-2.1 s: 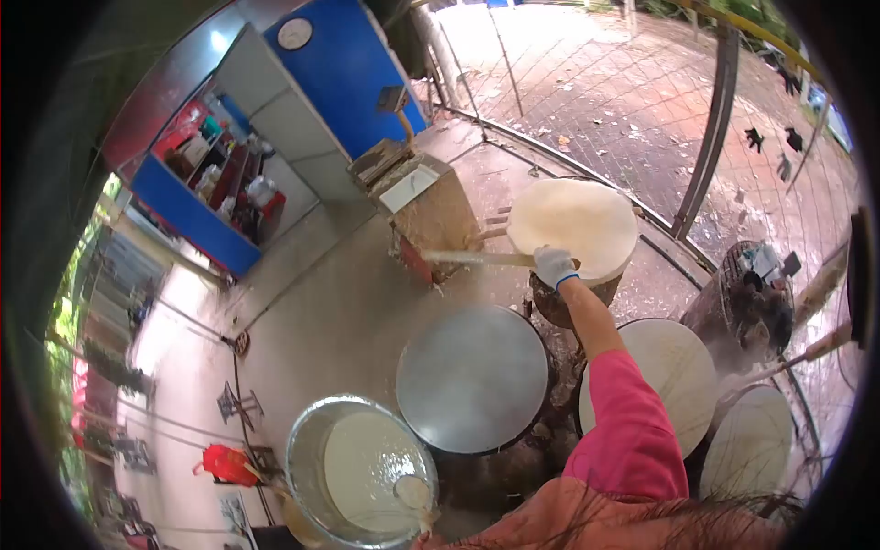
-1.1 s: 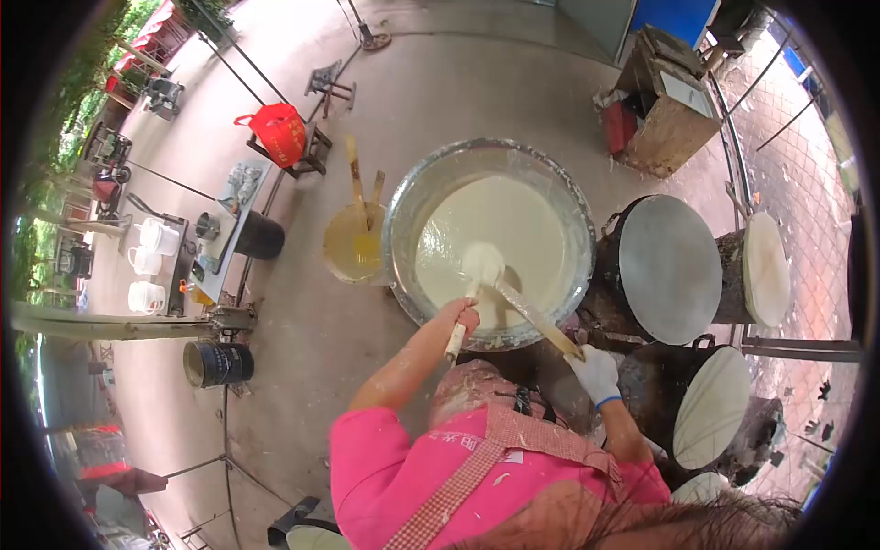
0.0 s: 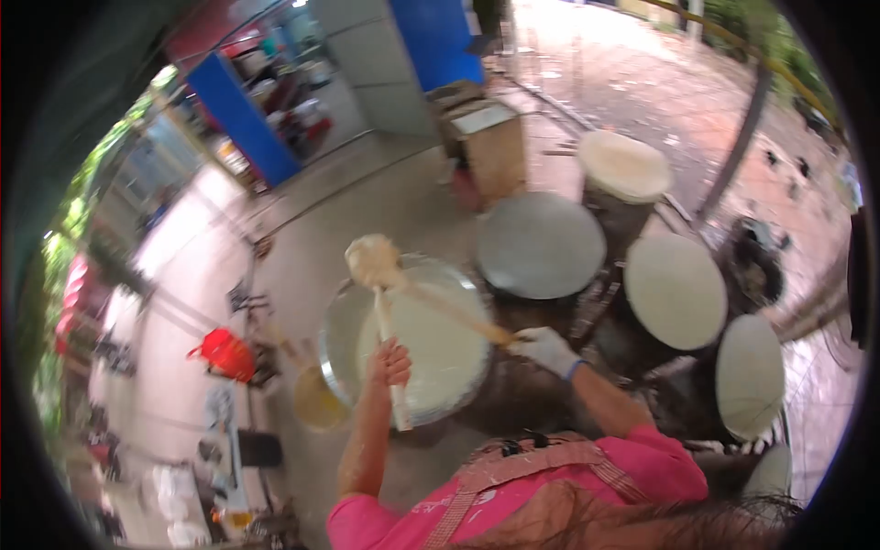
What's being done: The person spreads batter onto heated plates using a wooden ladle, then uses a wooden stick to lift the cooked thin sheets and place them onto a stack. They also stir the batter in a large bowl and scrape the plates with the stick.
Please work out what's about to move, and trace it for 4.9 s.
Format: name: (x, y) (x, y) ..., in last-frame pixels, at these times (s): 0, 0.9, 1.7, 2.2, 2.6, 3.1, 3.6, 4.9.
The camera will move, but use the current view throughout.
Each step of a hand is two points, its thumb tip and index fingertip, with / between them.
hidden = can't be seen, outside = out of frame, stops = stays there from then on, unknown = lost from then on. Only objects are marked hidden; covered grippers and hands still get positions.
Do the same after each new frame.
metal ladle with wooden handle: (385, 327) (516, 225) (462, 311) (462, 311) (469, 321) (459, 360) (455, 382) (424, 412)
long flat wooden stick: (461, 315) (596, 244) (540, 239) (581, 219) (557, 211) (538, 236) (534, 264) (515, 301)
left hand: (388, 334)/(385, 357) (520, 241)/(511, 220) (463, 335)/(454, 308) (468, 339)/(455, 314) (480, 343)/(460, 323) (474, 383)/(449, 367) (473, 399)/(446, 389) (434, 426)/(430, 415)
right hand: (514, 351)/(516, 349) (616, 281)/(614, 275) (559, 269)/(560, 268) (591, 251)/(589, 249) (590, 234)/(587, 234) (574, 244)/(571, 246) (586, 258)/(578, 257) (538, 340)/(542, 336)

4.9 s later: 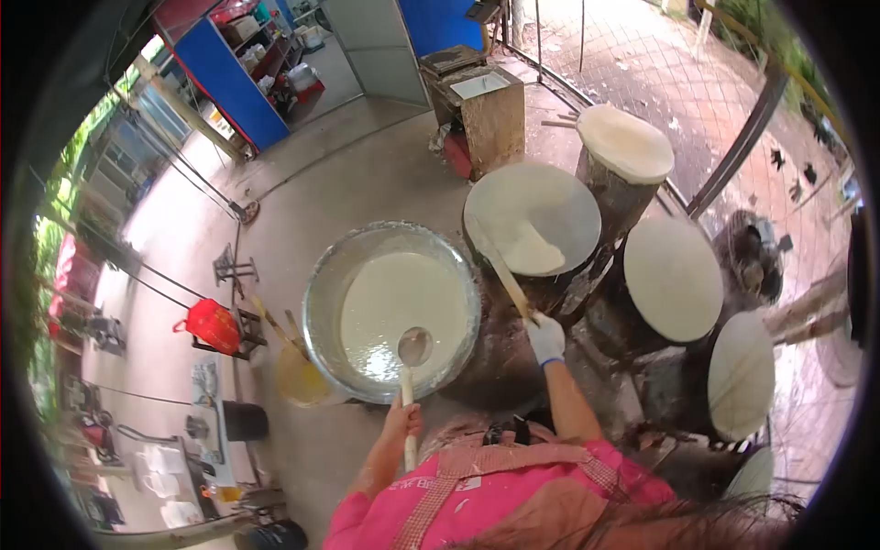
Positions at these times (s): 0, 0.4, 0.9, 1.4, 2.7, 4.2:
metal ladle with wooden handle: (407, 392) (412, 408) (438, 382) (462, 375) (435, 353) (553, 375)
long flat wooden stick: (506, 278) (504, 278) (568, 261) (588, 232) (586, 220) (686, 342)
left hand: (417, 408)/(412, 395) (410, 417)/(405, 429) (431, 399)/(427, 417) (448, 393)/(457, 387) (433, 361)/(426, 370) (543, 367)/(531, 378)
right hand: (529, 322)/(533, 316) (529, 318)/(535, 314) (585, 304)/(581, 303) (595, 268)/(596, 273) (588, 243)/(589, 247) (667, 393)/(665, 393)

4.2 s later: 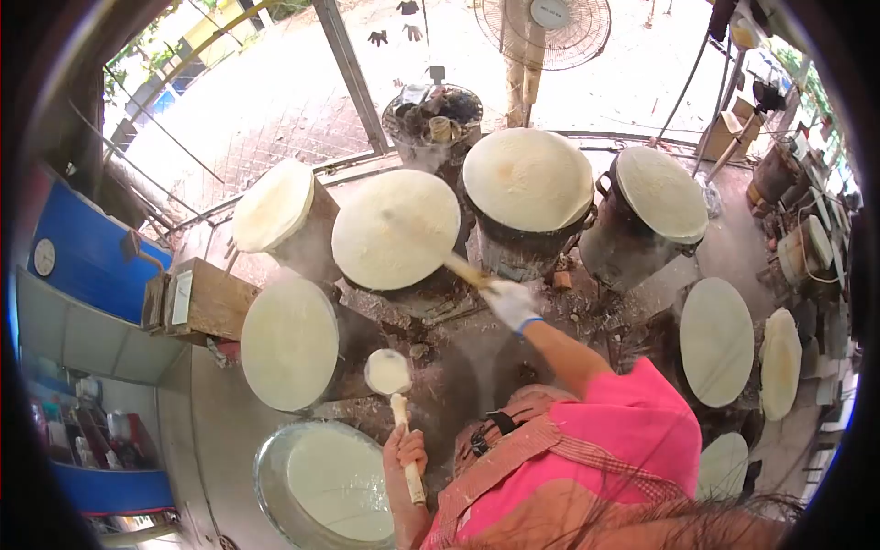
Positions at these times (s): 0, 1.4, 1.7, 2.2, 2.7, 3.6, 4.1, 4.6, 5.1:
metal ladle with wooden handle: (401, 419) (488, 187) (472, 206) (552, 286) (576, 250) (659, 285) (664, 301) (584, 337) (547, 352)
long flat wooden stick: (443, 254) (541, 198) (541, 202) (617, 211) (613, 156) hidden hidden hidden (553, 214)
thin round cooked sheet: (661, 194) (661, 194) (661, 194) (661, 194) (661, 194) (803, 338) (789, 363) (781, 359) (781, 359)
left hand: (391, 424)/(393, 442) (485, 184)/(484, 190) (465, 204)/(478, 201) (546, 287)/(547, 292) (572, 255)/(561, 259) (656, 297)/(655, 298) (661, 310)/(660, 313) (593, 322)/(589, 328) (542, 356)/(556, 349)
right hand: (484, 292)/(487, 290) (572, 238)/(576, 237) (566, 246)/(573, 247) (634, 266)/(643, 269) (650, 190)/(652, 190) (805, 376)/(803, 376) (786, 354)/(783, 362) (714, 124)/(716, 123) (614, 220)/(609, 205)

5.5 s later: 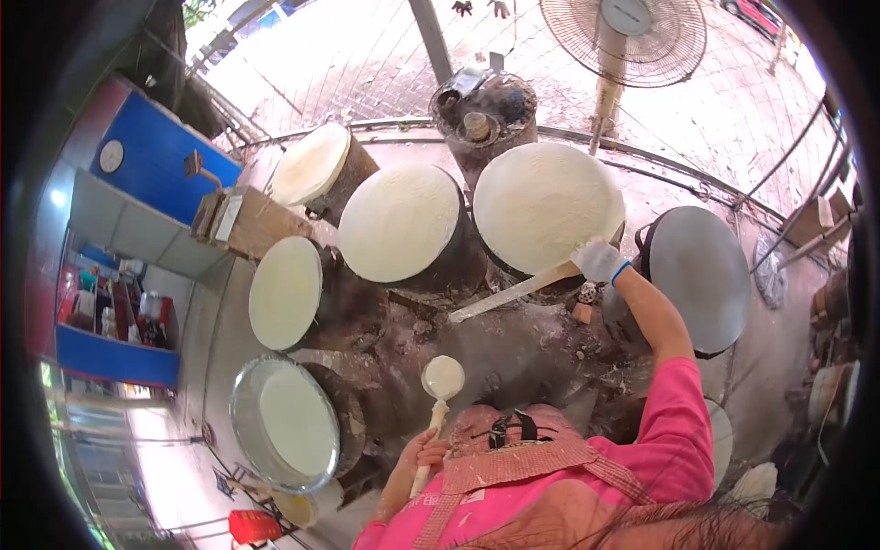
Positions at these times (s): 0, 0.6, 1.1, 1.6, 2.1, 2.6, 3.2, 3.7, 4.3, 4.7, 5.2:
metal ladle with wooden handle: (435, 423) (396, 409) (328, 403) (317, 383) (306, 365) (284, 414) (319, 457) (157, 485) (209, 437) (379, 365) (542, 199)
long flat wooden stick: (520, 290) (502, 79) (302, 140) (258, 84) (349, 131) (274, 247) (308, 421) (180, 405) (258, 399) (481, 376) (592, 233)
thin round cooked sheet: (547, 208) (532, 134) (406, 118) (270, 133) (312, 167) stops
left hand: (433, 431)/(426, 447) (397, 414)/(391, 430) (332, 406)/(330, 421) (320, 390)/(318, 387) (303, 371)/(304, 372) (286, 419)/(293, 424) (315, 450)/(318, 455) (159, 486)/(166, 489) (222, 450)/(230, 469) (377, 362)/(368, 378) (546, 210)/(545, 194)
right hand: (582, 261)/(581, 257) (581, 106)/(579, 97) (326, 101)/(331, 95) (268, 100)/(273, 102) (341, 149)/(346, 154) (299, 234)/(304, 232) (316, 409)/(321, 395) (211, 399)/(208, 387) (305, 417)/(310, 405) (530, 422)/(545, 418) (603, 298)/(607, 290)

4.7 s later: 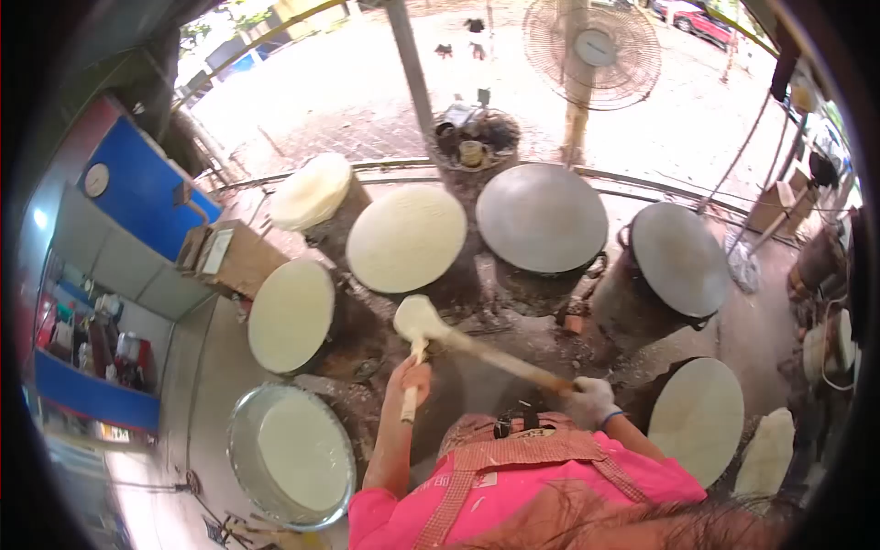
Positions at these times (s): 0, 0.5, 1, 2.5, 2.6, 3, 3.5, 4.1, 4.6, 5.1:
metal ladle with wooden handle: (415, 357) (538, 206) (504, 148) (463, 287) (458, 305) (454, 322) (441, 337) (432, 357) (406, 363) (393, 357)
long flat wooden stick: (509, 363) (586, 225) (592, 217) (549, 222) (564, 210) (548, 206) (538, 186) (547, 233) (507, 263) (519, 266)
left hand: (412, 356)/(405, 371) (544, 215)/(540, 202) (508, 169)/(497, 143) (471, 319)/(458, 295) (466, 334)/(452, 312) (464, 347)/(450, 330) (454, 360)/(441, 348) (443, 377)/(434, 364) (407, 378)/(408, 368) (386, 384)/(382, 395)
right hand: (563, 395)/(573, 392) (604, 277)/(605, 271) (597, 251)/(596, 249) (582, 243)/(582, 246) (592, 230)/(590, 231) (588, 220)/(583, 220) (579, 208)/(581, 211) (606, 229)/(604, 233) (525, 312)/(530, 312) (532, 311)/(537, 311)

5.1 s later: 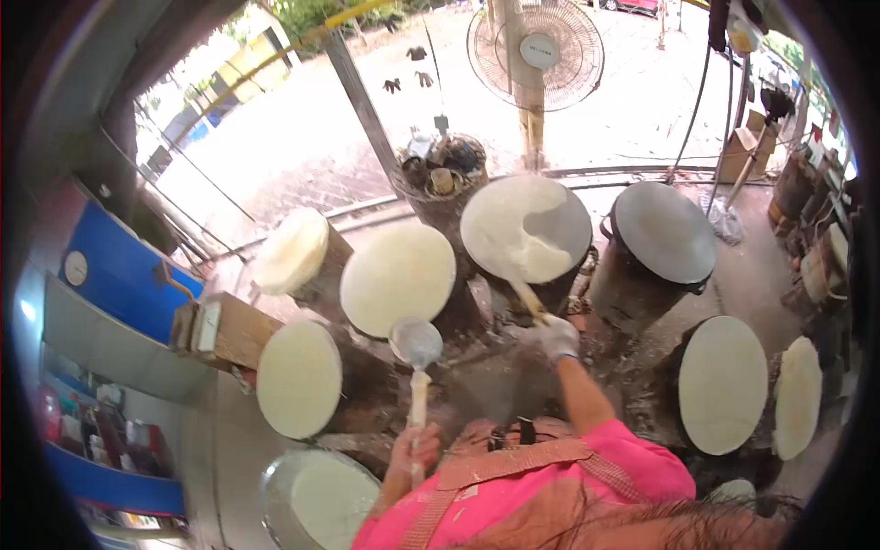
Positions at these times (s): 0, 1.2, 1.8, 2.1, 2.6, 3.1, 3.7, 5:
metal ladle with wooden handle: (418, 399) (478, 370) (460, 361) (456, 353) (461, 294) (503, 270) (424, 419) outside
long flat wooden stick: (517, 280) (582, 267) (592, 232) (568, 255) (584, 243) (553, 271) (451, 329) (207, 497)
left hand: (419, 427)/(417, 439) (476, 393)/(467, 404) (458, 385)/(448, 399) (451, 371)/(444, 383) (462, 298)/(454, 306) (502, 271)/(503, 276) (426, 416)/(429, 434) outside
right hand: (540, 322)/(545, 320) (597, 297)/(599, 296) (597, 254)/(594, 256) (584, 282)/(584, 279) (598, 265)/(602, 267) (572, 310)/(575, 308) (515, 355)/(513, 352) (255, 496)/(249, 482)

